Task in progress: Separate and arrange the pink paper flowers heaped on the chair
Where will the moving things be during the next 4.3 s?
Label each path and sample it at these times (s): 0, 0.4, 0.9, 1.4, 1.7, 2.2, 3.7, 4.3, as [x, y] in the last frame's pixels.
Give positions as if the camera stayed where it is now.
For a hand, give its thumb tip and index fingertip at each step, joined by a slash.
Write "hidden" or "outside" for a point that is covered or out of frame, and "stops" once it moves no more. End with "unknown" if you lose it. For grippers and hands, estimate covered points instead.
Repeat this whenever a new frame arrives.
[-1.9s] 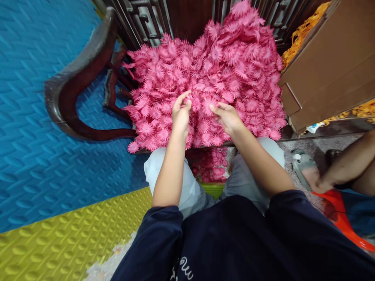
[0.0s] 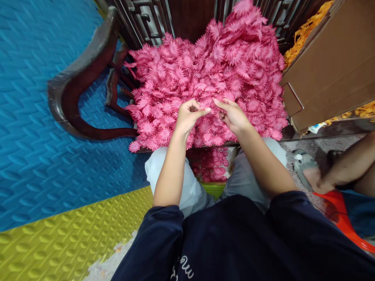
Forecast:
left hand: [212, 110]/[198, 111] [184, 99]/[172, 94] [208, 105]/[205, 110] [204, 104]/[200, 101] [180, 98]/[179, 96] [207, 105]/[204, 109] [180, 95]/[169, 90] [206, 100]/[202, 110]
right hand: [212, 100]/[215, 103] [210, 101]/[214, 105] [206, 109]/[211, 109] [203, 108]/[211, 111] [209, 101]/[211, 107] [210, 105]/[213, 107] [211, 99]/[213, 103] [207, 95]/[213, 112]

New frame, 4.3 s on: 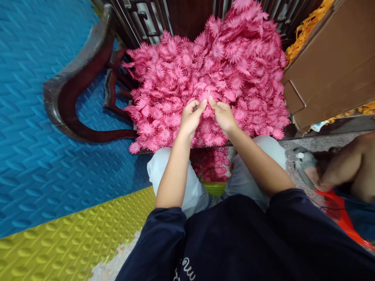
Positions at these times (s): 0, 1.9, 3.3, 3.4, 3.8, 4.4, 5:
small stack of pink paper flowers: [207, 98] [206, 103] [202, 105] [205, 100] [202, 103] [190, 102] [198, 104]
pink paper flower: [206, 97] [168, 93] hidden hidden hidden hidden hidden
left hand: [206, 99]/[202, 110] [165, 91]/[170, 101] [190, 97]/[194, 99] [190, 99]/[195, 100] [200, 99]/[198, 98] [184, 96]/[182, 95] [199, 101]/[192, 99]
right hand: [207, 95]/[214, 112] [205, 102]/[211, 108] [200, 99]/[207, 110] [203, 96]/[210, 110] [199, 103]/[205, 110] [192, 111]/[196, 107] [196, 106]/[203, 109]

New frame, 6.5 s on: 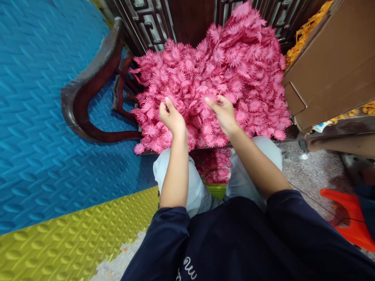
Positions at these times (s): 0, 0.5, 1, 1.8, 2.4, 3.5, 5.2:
small stack of pink paper flowers: [209, 97] [197, 97] [205, 95] [202, 101] [203, 100] hidden hidden
pink paper flower: hidden hidden hidden hidden [202, 100] [169, 99] hidden
left hand: [166, 93]/[174, 110] [196, 92]/[192, 109] [184, 89]/[190, 102] [200, 101]/[199, 107] [204, 99]/[198, 99] [162, 101]/[163, 101] [188, 103]/[191, 100]
right hand: [205, 98]/[210, 105] [202, 97]/[197, 98] [213, 92]/[211, 97] [203, 98]/[204, 104] [202, 99]/[206, 107] unknown

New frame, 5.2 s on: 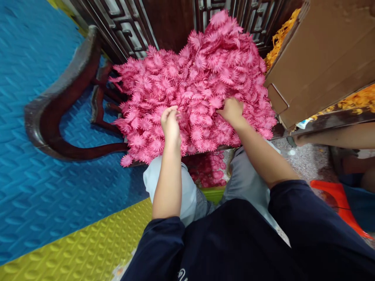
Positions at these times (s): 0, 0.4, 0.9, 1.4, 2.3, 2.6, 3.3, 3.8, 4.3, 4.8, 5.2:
small stack of pink paper flowers: hidden hidden [228, 87] [200, 103] [184, 101] [189, 102] [191, 104] [189, 102] [189, 107] [190, 112] [187, 109]
left hand: [174, 110]/[177, 107] [174, 110]/[177, 108] [179, 109]/[183, 108] [192, 105]/[190, 105] [182, 111]/[185, 110] [187, 114]/[188, 113] [193, 109]/[189, 105] [189, 107]/[190, 104] [190, 107]/[190, 112] [187, 108]/[185, 114] [184, 109]/[184, 113]
right hand: [218, 110]/[224, 104] [227, 102]/[225, 101] [231, 83]/[226, 84] [203, 95]/[201, 104] [211, 87]/[206, 86] [192, 99]/[192, 105] [194, 103]/[194, 103] [193, 99]/[191, 103] [190, 106]/[191, 109] [189, 110]/[191, 109] [186, 109]/[187, 105]

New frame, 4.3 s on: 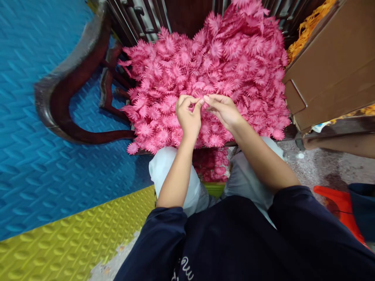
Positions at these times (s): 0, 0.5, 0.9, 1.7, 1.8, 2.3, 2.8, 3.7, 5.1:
small stack of pink paper flowers: [202, 98] [202, 104] [199, 100] [208, 104] [206, 102] [196, 100] [203, 93] [202, 98] [205, 104]
left hand: [202, 99]/[201, 105] [198, 100]/[196, 106] [195, 101]/[195, 105] [208, 99]/[204, 104] [204, 96]/[201, 102] [185, 89]/[190, 95] [163, 93]/[164, 97] [201, 99]/[201, 102] [200, 104]/[201, 107]
right hand: [203, 97]/[203, 101] [202, 101]/[203, 101] [198, 101]/[199, 97] [209, 93]/[209, 97] [207, 94]/[207, 96] [197, 102]/[199, 96] [209, 96]/[213, 92] [204, 99]/[206, 96] [207, 103]/[208, 101]

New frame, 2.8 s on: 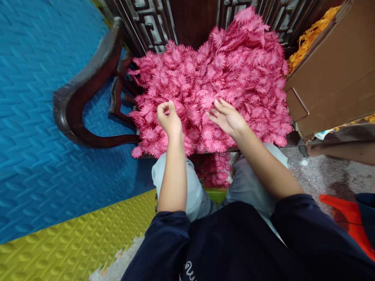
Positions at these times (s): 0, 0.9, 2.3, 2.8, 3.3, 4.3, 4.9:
small stack of pink paper flowers: [207, 101] [206, 105] [208, 111] [211, 104] [210, 106] [211, 108] [208, 108]
left hand: [169, 100]/[169, 104] [205, 106]/[205, 109] [204, 111]/[204, 114] [203, 103]/[203, 111] [192, 102]/[191, 103] [210, 108]/[209, 111] [205, 111]/[206, 111]
right hand: [213, 103]/[217, 100] [208, 106]/[210, 104] [210, 110]/[212, 108] [218, 106]/[219, 104] [219, 105]/[217, 102] [212, 103]/[213, 103] [209, 106]/[209, 107]

